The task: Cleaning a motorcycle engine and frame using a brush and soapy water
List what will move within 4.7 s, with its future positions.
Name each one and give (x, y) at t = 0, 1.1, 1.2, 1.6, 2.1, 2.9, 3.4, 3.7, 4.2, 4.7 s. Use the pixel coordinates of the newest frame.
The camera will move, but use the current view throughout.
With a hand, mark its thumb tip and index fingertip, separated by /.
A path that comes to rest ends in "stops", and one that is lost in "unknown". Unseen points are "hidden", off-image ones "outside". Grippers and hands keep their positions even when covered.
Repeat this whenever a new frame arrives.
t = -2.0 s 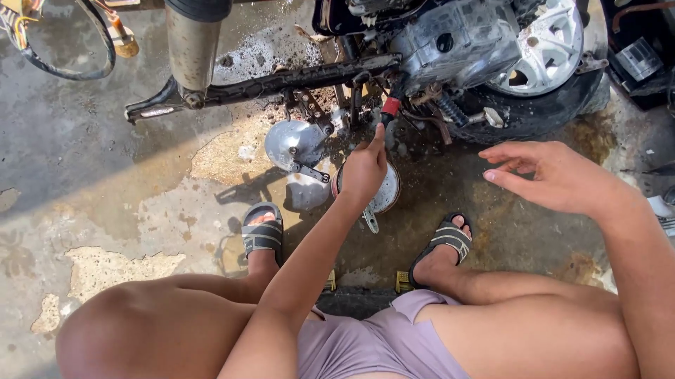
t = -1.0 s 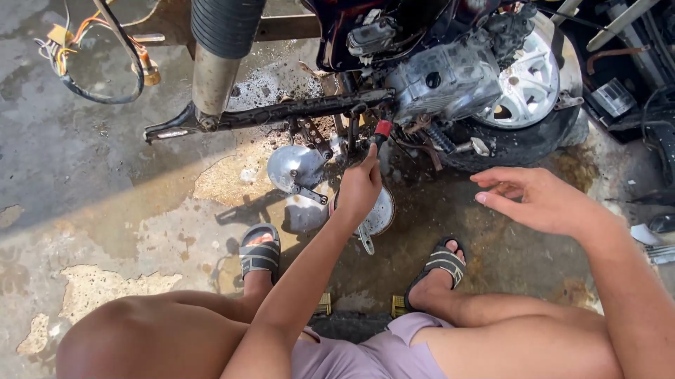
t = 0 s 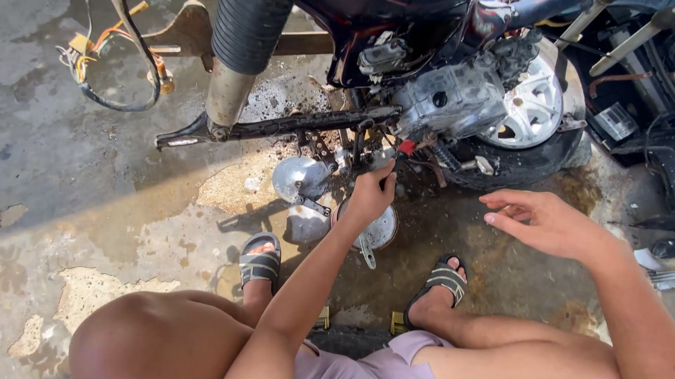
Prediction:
black detailing brush with red collar: (398, 157) (392, 164) (391, 165) (392, 164) (388, 172) (391, 167) (394, 166) (379, 200) (397, 204) (418, 209)
left hand: (393, 177)/(393, 161) (384, 180)/(388, 167) (385, 181)/(388, 166) (383, 180)/(388, 165) (380, 184)/(387, 175) (384, 181)/(385, 168) (387, 182)/(387, 169) (375, 209)/(377, 214) (377, 222)/(372, 213) (429, 175)/(433, 145)
right hand: (487, 218)/(478, 205) (487, 217)/(477, 202) (485, 218)/(475, 204) (489, 218)/(480, 206) (493, 229)/(484, 213) (504, 229)/(493, 214) (501, 229)/(492, 214) (459, 246)/(448, 229) (379, 257)/(385, 226) (405, 209)/(404, 218)

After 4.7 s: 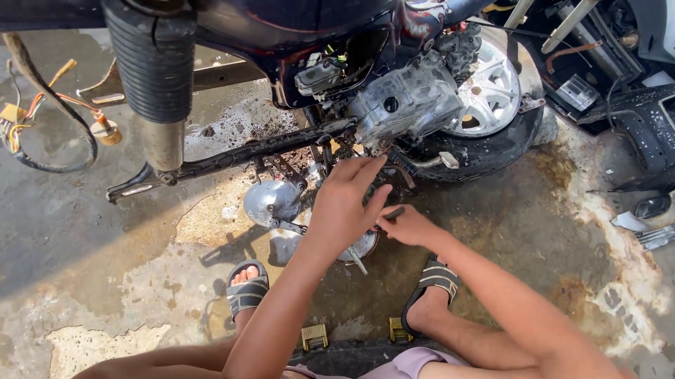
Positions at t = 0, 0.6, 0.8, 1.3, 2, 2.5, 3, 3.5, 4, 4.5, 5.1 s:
black detailing brush with red collar: (390, 215) (428, 126) (412, 131) (426, 128) (428, 133) (425, 129) (416, 149) (413, 166) (410, 158) (422, 166) (408, 188)
left hand: (384, 185)/(383, 156) (369, 196)/(364, 202) (369, 195)/(361, 204) (372, 193)/(361, 205) (374, 194)/(361, 208) (374, 192)/(361, 207) (374, 192)/(362, 206) (372, 192)/(360, 207) (371, 194)/(359, 205) (371, 202)/(361, 202) (367, 212)/(355, 210)
right hand: (378, 218)/(379, 226) (421, 124)/(414, 129) (401, 133)/(398, 137) (422, 133)/(415, 131) (419, 130)/(417, 140) (417, 133)/(413, 133) (412, 151)/(407, 155) (402, 166)/(406, 176) (401, 153)/(398, 155) (420, 162)/(415, 158) (404, 183)/(400, 179)

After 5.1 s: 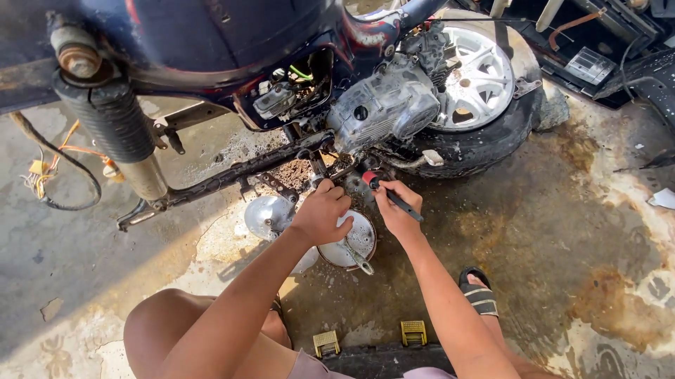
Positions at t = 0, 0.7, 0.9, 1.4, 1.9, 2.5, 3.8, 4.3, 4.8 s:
black detailing brush with red collar: (386, 192) (393, 189) (389, 188) (388, 190) (390, 187) (390, 191) (387, 193) (390, 182) (386, 176)
left hand: (351, 219)/(338, 217) (358, 211)/(341, 218) (358, 210)/(341, 218) (358, 209)/(341, 218) (359, 209)/(341, 218) (357, 208)/(340, 217) (357, 198)/(345, 214) (348, 200)/(346, 179) (347, 213)/(332, 180)
right hand: (381, 187)/(378, 184) (387, 184)/(384, 182) (384, 186)/(382, 183) (384, 186)/(382, 187) (387, 183)/(386, 184) (386, 186)/(384, 186) (379, 188)/(376, 186) (384, 176)/(379, 174) (382, 170)/(377, 170)

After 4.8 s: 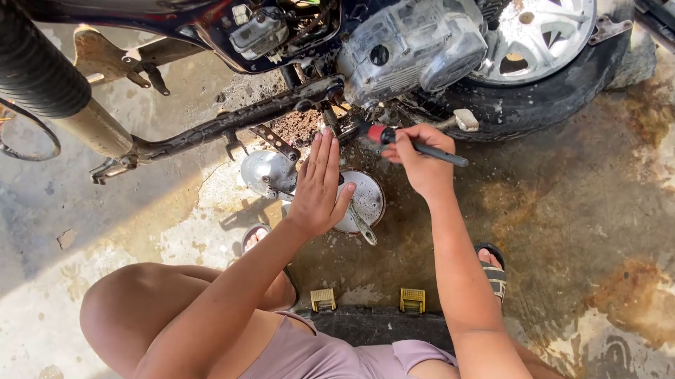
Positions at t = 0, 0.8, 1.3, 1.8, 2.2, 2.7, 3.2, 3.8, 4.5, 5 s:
black detailing brush with red collar: (404, 142) (401, 149) (401, 148) (379, 167) (408, 143) (417, 180) (400, 193) (421, 130) (424, 128) (420, 113)
left hand: (353, 183)/(338, 141) (364, 195)/(337, 140) (365, 195)/(337, 139) (364, 195)/(336, 140) (365, 195)/(336, 140) (364, 192)/(339, 139) (359, 180)/(353, 140) (364, 169)/(369, 142) (372, 157)/(377, 134) (374, 156)/(379, 132)
right hand: (400, 134)/(394, 134) (392, 144)/(388, 140) (394, 146)/(389, 141) (369, 168)/(365, 162) (403, 138)/(400, 134) (406, 176)/(403, 174) (389, 192)/(387, 190) (410, 131)/(417, 140) (412, 129)/(420, 137) (410, 109)/(413, 124)

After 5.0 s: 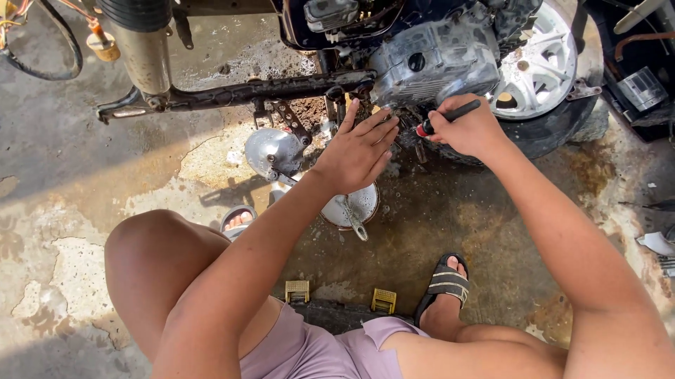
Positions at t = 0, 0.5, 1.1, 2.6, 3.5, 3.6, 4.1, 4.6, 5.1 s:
black detailing brush with red collar: (441, 120) (441, 116) (444, 108) (451, 109) (454, 106) (453, 122) (430, 173) (440, 197) (451, 179)
left hand: (391, 152)/(398, 130) (395, 150)/(399, 128) (395, 156)/(401, 131) (395, 154)/(400, 128) (395, 147)/(400, 128) (397, 150)/(401, 129) (416, 149)/(421, 126) (416, 146)/(421, 129) (416, 142)/(422, 126)
right hand: (434, 114)/(431, 129) (430, 114)/(435, 123) (431, 101)/(435, 118) (437, 102)/(439, 117) (442, 99)/(445, 110) (443, 114)/(442, 129) (433, 161)/(422, 173) (444, 189)/(432, 196) (454, 170)/(441, 173)

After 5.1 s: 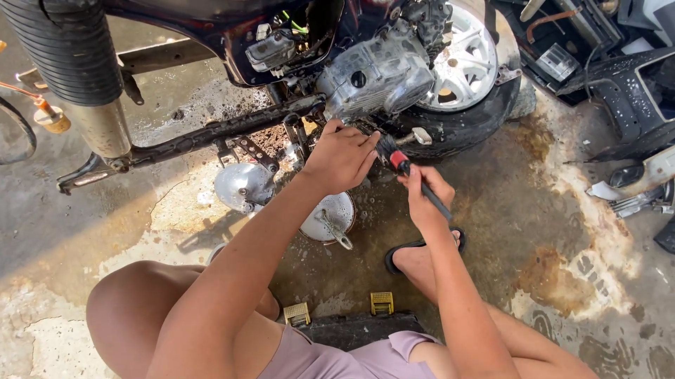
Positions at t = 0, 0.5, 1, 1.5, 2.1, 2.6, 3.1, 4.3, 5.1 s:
black detailing brush with red collar: (413, 177) (412, 151) (418, 151) (408, 160) (414, 181) (420, 179) (412, 159) (361, 173) (345, 207)
left hand: (375, 151)/(377, 135) (377, 152)/(382, 133) (376, 150)/(385, 131) (377, 150)/(386, 131) (379, 146)/(387, 130) (379, 147)/(386, 131) (385, 147)/(393, 128) (272, 143)/(284, 112) (325, 167)/(317, 160)
right hand: (414, 169)/(403, 174) (408, 141)/(401, 153) (416, 151)/(418, 144) (403, 161)/(406, 151) (411, 181)/(414, 174) (420, 176)/(418, 171) (408, 156)/(411, 150) (357, 170)/(357, 165) (341, 205)/(341, 204)

